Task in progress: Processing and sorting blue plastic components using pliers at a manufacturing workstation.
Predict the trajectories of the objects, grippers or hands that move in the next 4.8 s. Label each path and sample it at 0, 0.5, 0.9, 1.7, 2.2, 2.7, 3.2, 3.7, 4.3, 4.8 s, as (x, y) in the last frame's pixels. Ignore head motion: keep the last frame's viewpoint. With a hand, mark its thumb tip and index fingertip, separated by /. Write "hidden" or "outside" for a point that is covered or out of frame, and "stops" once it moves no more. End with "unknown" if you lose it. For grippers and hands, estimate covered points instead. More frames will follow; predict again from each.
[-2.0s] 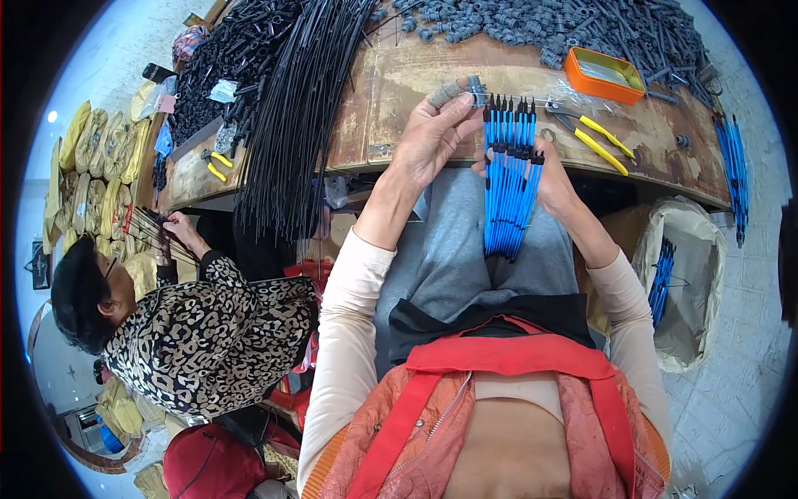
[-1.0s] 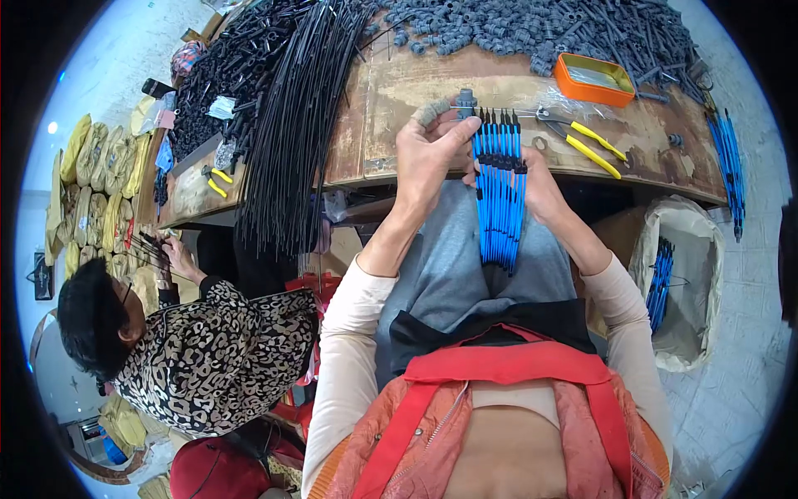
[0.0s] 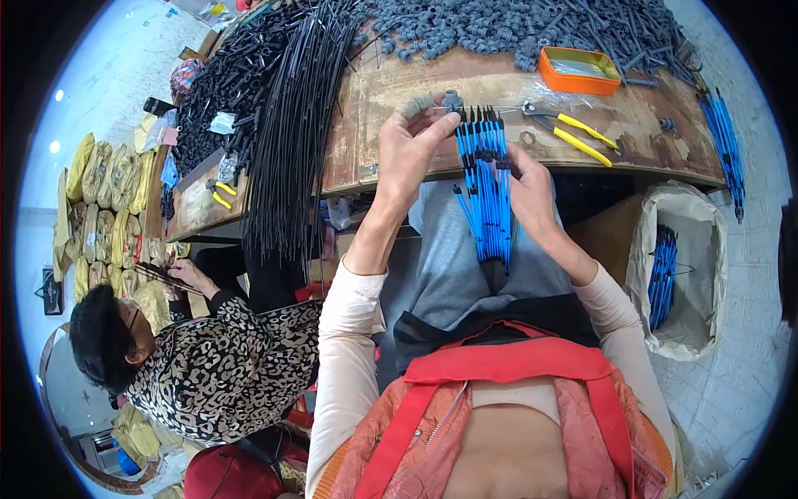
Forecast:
blue umbrella rib bundle with grey hub: (486, 187) (489, 189) (488, 191) (492, 196) (480, 220) (477, 242) (468, 253) (473, 252) (473, 257) (469, 262)
left hand: (456, 119)/(444, 99) (453, 127)/(453, 110) (456, 130)/(449, 108) (453, 130)/(465, 114) (436, 152)/(450, 135) (432, 181)/(448, 151) (438, 195)/(438, 183) (446, 191)/(452, 174) (466, 195)/(453, 179) (450, 199)/(456, 187)
right hand: (491, 165)/(488, 145) (489, 167)/(479, 155) (485, 168)/(477, 155) (491, 171)/(487, 177) (483, 190)/(470, 194) (495, 228)/(471, 228) (465, 222)/(465, 228) (465, 228)/(454, 230) (465, 232)/(476, 238) (478, 245)/(476, 230)

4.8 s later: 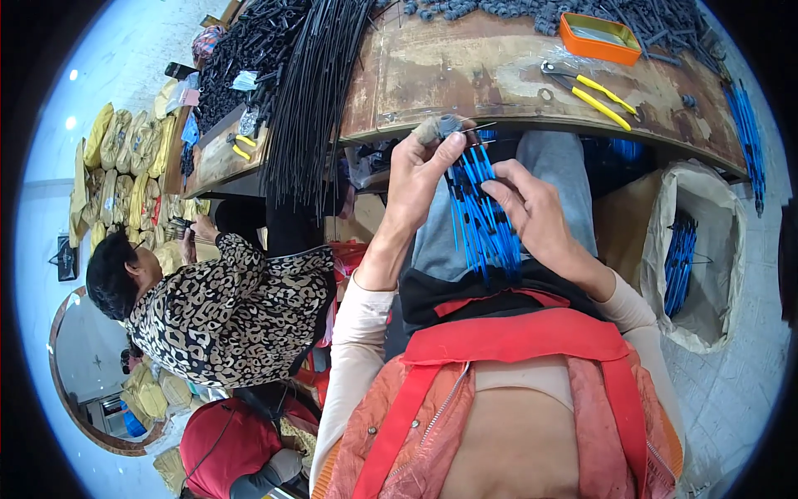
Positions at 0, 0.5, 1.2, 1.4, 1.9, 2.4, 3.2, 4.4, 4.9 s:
blue umbrella rib bundle with grey hub: (479, 202) (481, 210) (465, 226) (466, 224) (483, 238) (486, 243) (487, 238) (483, 261) (487, 263)
yellow-handled pliers: (590, 92) (590, 92) (590, 92) (590, 92) (590, 92) (590, 92) (590, 92) (562, 187) (575, 211)
left hand: (461, 135)/(468, 126) (461, 146)/(478, 139) (459, 192)/(454, 170) (467, 192)/(463, 167) (495, 191)/(482, 182) (485, 198)/(482, 193) (497, 196)/(490, 194) (502, 223)/(492, 213) (511, 239)/(500, 223)
right hand: (489, 186)/(488, 173) (488, 193)/(486, 192) (472, 206)/(476, 208) (475, 203)/(482, 207) (497, 222)/(495, 212) (511, 227)/(529, 230) (588, 107)/(602, 88) (598, 194)/(539, 160) (590, 199)/(563, 159)

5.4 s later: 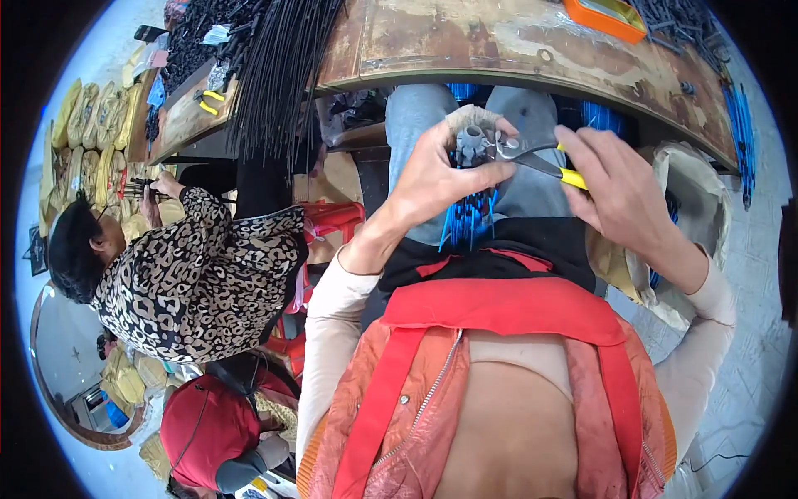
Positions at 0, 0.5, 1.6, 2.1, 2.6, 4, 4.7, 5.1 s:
blue umbrella rib bundle with grey hub: (470, 200) (478, 202) (492, 220) (463, 205) (472, 216) (480, 213) (485, 223) (489, 227)
yellow-handled pliers: (556, 162) (559, 170) (589, 195) (545, 190) (543, 195) (557, 197) (573, 201) (563, 206)
left hand: (512, 188)/(512, 139) (521, 182)/(519, 143) (536, 190)/(519, 176) (484, 168)/(470, 152) (498, 199)/(496, 166) (513, 191)/(504, 165) (521, 205)/(520, 171) (527, 206)/(523, 176)
right hand: (578, 188)/(566, 139) (586, 177)/(576, 136) (599, 198)/(584, 170) (539, 201)/(547, 207) (541, 209)/(531, 193) (558, 208)/(551, 192) (585, 209)/(574, 183) (567, 214)/(549, 181)

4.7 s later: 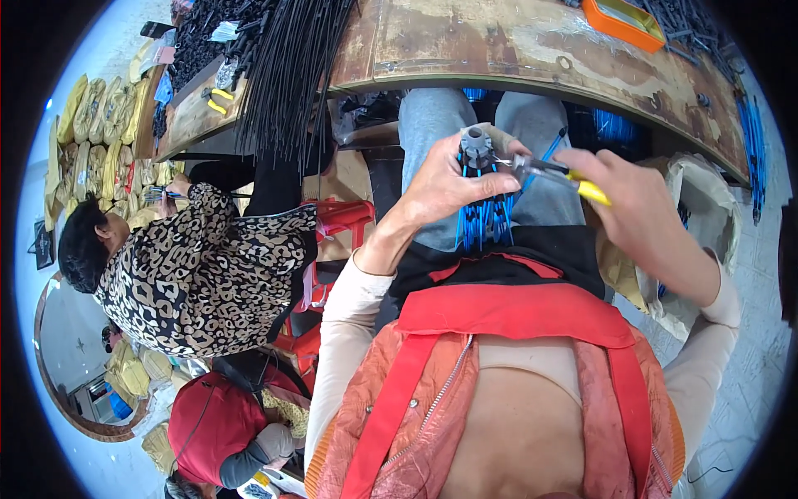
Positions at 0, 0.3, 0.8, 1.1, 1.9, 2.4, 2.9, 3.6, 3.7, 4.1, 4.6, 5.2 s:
blue umbrella rib bundle with grey hub: (483, 203) (486, 208) (488, 209) (484, 204) (489, 205) (483, 207) (478, 208) (477, 215) (477, 216) (473, 205) (468, 196) (501, 143)
yellow-handled pliers: (569, 178) (558, 184) (561, 177) (558, 174) (572, 211) (570, 189) (556, 205) (553, 202) (556, 202) (549, 197) (539, 155) (626, 66)
left hand: (517, 185)/(516, 153) (523, 186)/(520, 157) (529, 191)/(528, 159) (525, 184)/(524, 150) (528, 206)/(531, 162) (524, 201)/(531, 153) (514, 203)/(523, 158) (512, 204)/(499, 178) (514, 207)/(499, 182) (512, 199)/(494, 177) (480, 146)/(472, 139) (358, 95)/(391, 93)
right hand: (583, 190)/(570, 163) (565, 196)/(545, 162) (587, 187)/(555, 150) (572, 183)/(548, 143) (578, 252)/(568, 226) (585, 227)/(593, 189) (578, 249)/(570, 211) (552, 209)/(558, 234) (554, 210)/(564, 236) (539, 211)/(566, 235) (547, 177)/(541, 142) (536, 161)/(533, 72)

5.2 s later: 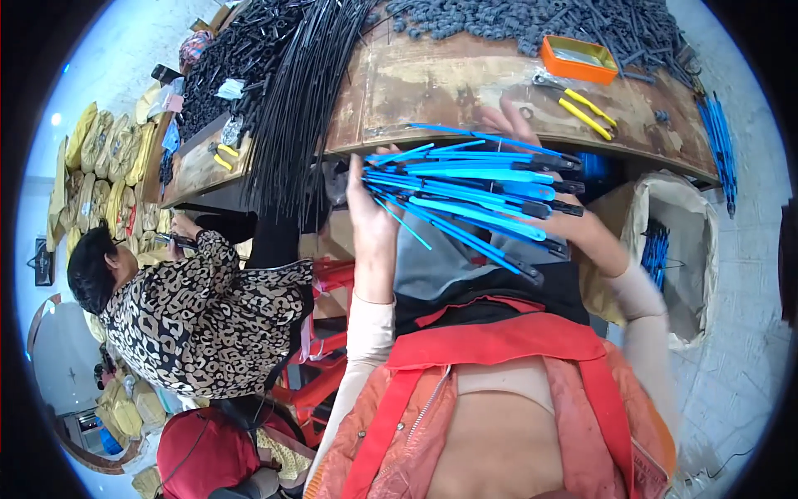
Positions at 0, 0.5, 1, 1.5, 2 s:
blue umbrella rib bundle with grey hub: (471, 193) (467, 238) (465, 221) (469, 231) (473, 257)
left hand: (348, 159)/(375, 156) (427, 235)/(435, 225) (456, 216)/(463, 194) (456, 224)/(459, 206) (461, 257)/(460, 248)
right hand: (496, 205)/(489, 128) (467, 252)/(474, 222) (465, 217)/(460, 204) (466, 222)/(464, 215) (463, 271)/(476, 232)

